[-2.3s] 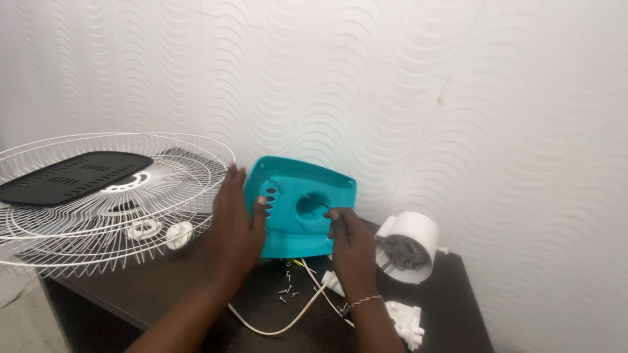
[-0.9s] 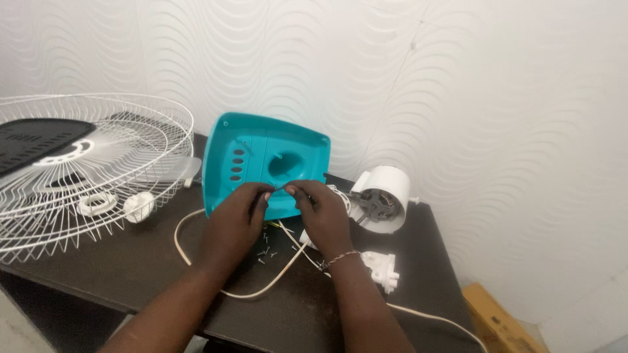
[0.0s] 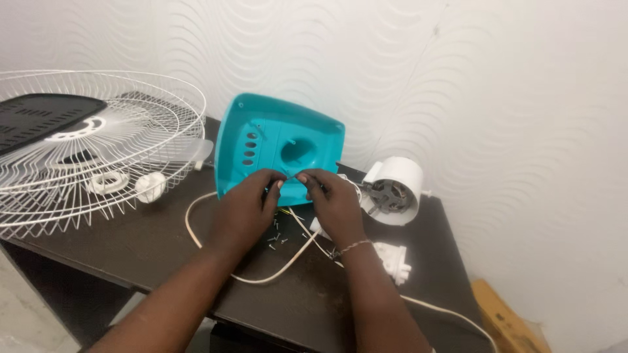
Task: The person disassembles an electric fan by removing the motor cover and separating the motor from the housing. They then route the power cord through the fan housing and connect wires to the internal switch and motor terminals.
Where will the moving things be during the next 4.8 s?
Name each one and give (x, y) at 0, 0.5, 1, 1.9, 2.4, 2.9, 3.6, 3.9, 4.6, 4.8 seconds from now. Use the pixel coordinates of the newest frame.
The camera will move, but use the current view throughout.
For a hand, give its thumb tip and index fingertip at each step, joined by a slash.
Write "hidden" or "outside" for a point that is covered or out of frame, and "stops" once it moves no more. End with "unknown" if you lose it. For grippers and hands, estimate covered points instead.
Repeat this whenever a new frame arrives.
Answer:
off-white cable with black wire ends: (280, 274) (274, 276) (273, 276) (270, 277) (266, 279) (268, 276) (278, 267) (288, 244) (271, 264) (273, 267)
left hand: (281, 183)/(281, 177) (279, 187)/(279, 180) (279, 189)/(280, 182) (277, 187)/(274, 177) (277, 187)/(274, 177) (275, 179)/(275, 172) (288, 156)/(282, 141) (285, 243)/(280, 231) outside/(199, 352) outside
right hand: (301, 179)/(300, 176) (299, 179)/(297, 177) (299, 181)/(297, 178) (298, 180)/(295, 178) (297, 180)/(295, 178) (299, 177)/(297, 170) (303, 170)/(302, 164) (301, 169)/(299, 165) (296, 167)/(294, 163) (294, 169)/(293, 164)

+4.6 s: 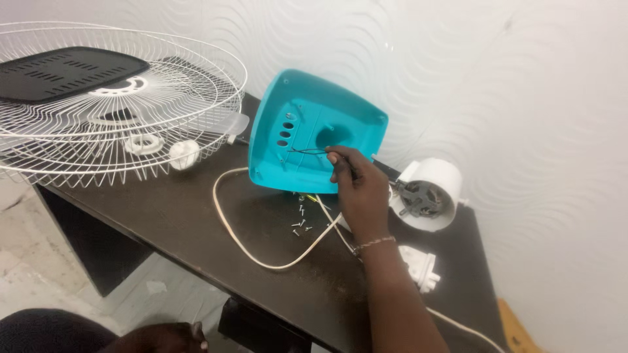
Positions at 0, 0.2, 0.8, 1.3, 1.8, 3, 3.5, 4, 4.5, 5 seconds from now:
white power cord with colored wire ends: hidden hidden (186, 333) (316, 243) (354, 198) (469, 208) (347, 197) (330, 233) (319, 243) (313, 257)
off-white cable with black wire ends: (302, 256) (304, 260) (314, 274) outside outside outside outside outside (297, 328) (291, 300)
left hand: (204, 329)/(202, 326) (202, 335)/(199, 334) (166, 330)/(166, 331) (254, 194)/(255, 180) (230, 209)/(237, 194) (282, 194)/(271, 221) (286, 202)/(318, 202) (229, 187)/(249, 193) (207, 189)/(217, 214) (205, 187)/(209, 212)
right hand: (332, 155)/(329, 150) (329, 156)/(328, 152) (370, 162)/(374, 161) (327, 186)/(298, 178) (489, 214)/(449, 215) outside/(606, 320) (346, 304)/(338, 279) (343, 274)/(344, 250) (349, 251)/(343, 231) (346, 242)/(346, 226)

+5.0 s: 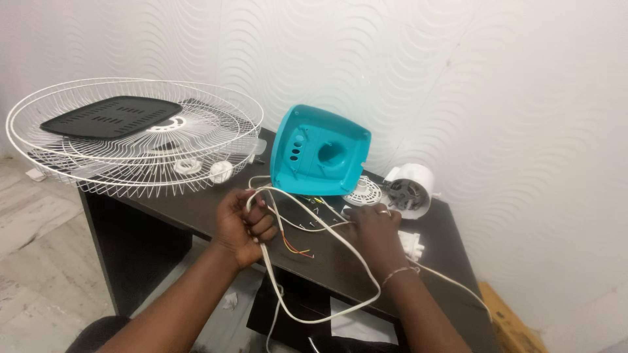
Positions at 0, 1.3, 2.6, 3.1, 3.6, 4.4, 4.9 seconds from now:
white power cord with colored wire ends: (329, 230) (327, 229) (326, 240) (326, 241) (322, 244) (325, 239) (309, 235)
off-white cable with black wire ends: (329, 227) (355, 199) (364, 231) (366, 183) (484, 238) (442, 220) (462, 254)
left hand: (251, 189)/(256, 204) (250, 187)/(257, 202) (253, 190)/(260, 206) (256, 190)/(263, 207) (256, 191)/(264, 208) (263, 189)/(272, 203) (274, 195)/(290, 206)
right hand: (348, 225)/(347, 215) (398, 210)/(395, 201) (399, 248)/(380, 226) (432, 234)/(428, 219) (483, 255)/(485, 246) (435, 229)/(442, 220) (316, 247)/(307, 243)

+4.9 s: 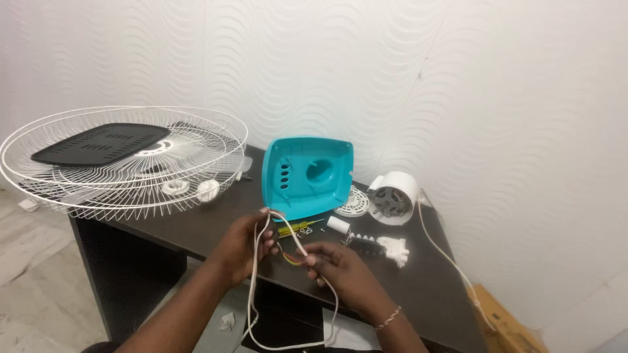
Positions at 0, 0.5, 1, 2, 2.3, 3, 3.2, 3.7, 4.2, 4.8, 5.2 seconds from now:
white power cord with colored wire ends: (299, 247) (320, 275) (360, 268) (338, 249) (320, 222) (248, 229) (251, 231) (284, 284) (313, 264) (308, 209) (320, 164)
left hand: (264, 210)/(280, 219) (202, 167)/(216, 175) (290, 213)/(301, 201) (354, 255)/(353, 258) (308, 177)/(321, 191) (99, 82)/(112, 102) (82, 87)/(87, 102) (205, 123)/(221, 138) (287, 182)/(293, 195) (319, 211)/(315, 220) (325, 208)/(323, 203)
right hand: (306, 258)/(298, 255) (464, 245)/(449, 239) (443, 238)/(434, 234) (344, 230)/(344, 221) (308, 273)/(324, 242) outside outside (528, 289)/(514, 283) (483, 239)/(480, 236) (429, 233)/(422, 217) (300, 205)/(298, 187)

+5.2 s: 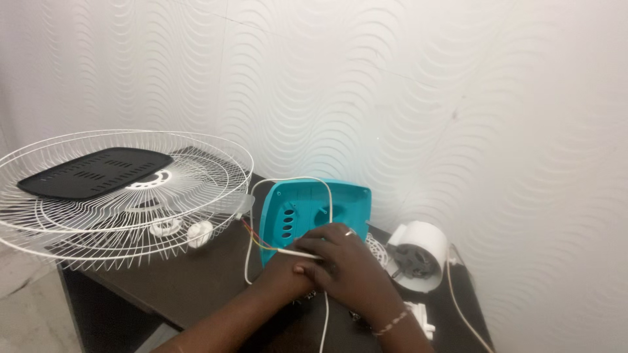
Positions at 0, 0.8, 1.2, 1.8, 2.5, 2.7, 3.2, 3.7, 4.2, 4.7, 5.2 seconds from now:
white power cord with colored wire ends: (329, 216) (316, 245) (298, 257) (302, 302) (369, 303) (376, 293) (383, 289) (381, 294) (380, 300) (380, 306) (384, 297)
left hand: (332, 269)/(329, 260) (312, 254)/(304, 234) (268, 205)/(245, 192) (283, 329)/(254, 323) (352, 215)/(344, 182) (365, 203)/(367, 198) (362, 214)/(362, 208) (362, 213)/(344, 229) (359, 196)/(368, 200) (356, 203)/(360, 196) (358, 209)/(349, 215)
right hand: (300, 271)/(299, 247) (424, 228)/(424, 221) (319, 237)/(327, 232) (395, 220)/(384, 210) (391, 215)/(380, 215) (391, 222)/(383, 222) (401, 222)/(392, 224) (384, 227)/(380, 228) (373, 230)/(371, 232) (372, 228)/(370, 228) (398, 222)/(397, 223)

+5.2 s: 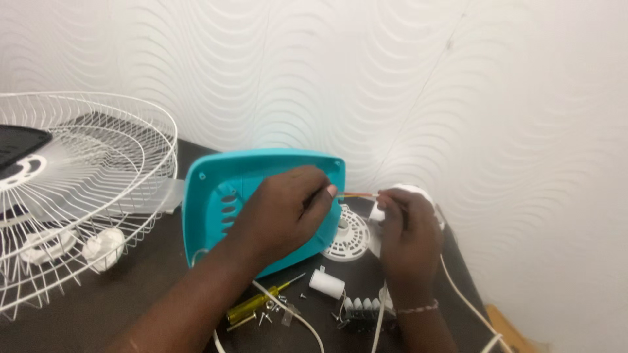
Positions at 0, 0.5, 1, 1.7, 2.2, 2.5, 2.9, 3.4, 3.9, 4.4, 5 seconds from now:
teal plastic fan base: (263, 212) (263, 212) (263, 212) (263, 212) (254, 218) (231, 206) (245, 207) (241, 209) (257, 213) (263, 209) (263, 209)
white power cord with colored wire ends: (381, 309) (352, 217) (369, 291) (380, 280) (359, 262) (363, 266) (347, 270) (301, 273) (318, 269) (362, 273) (361, 273)
left hand: (333, 189)/(320, 198) (312, 164)/(311, 197) (330, 184)/(342, 164) (328, 188)/(325, 181) (303, 160)/(288, 163) (286, 154)/(269, 149) (239, 157)/(233, 136) (194, 195)/(142, 142) (213, 189)/(176, 139) (328, 167)/(320, 158) (342, 190)/(346, 179)
right hand: (388, 198)/(385, 198) (358, 217)/(355, 212) (356, 211)/(354, 208) (373, 205)/(370, 202) (349, 214)/(348, 209) (342, 219)/(343, 221) (337, 229)/(340, 230) (317, 228)/(324, 229) (336, 205)/(334, 207) (379, 197)/(374, 200) (348, 206)/(352, 207)

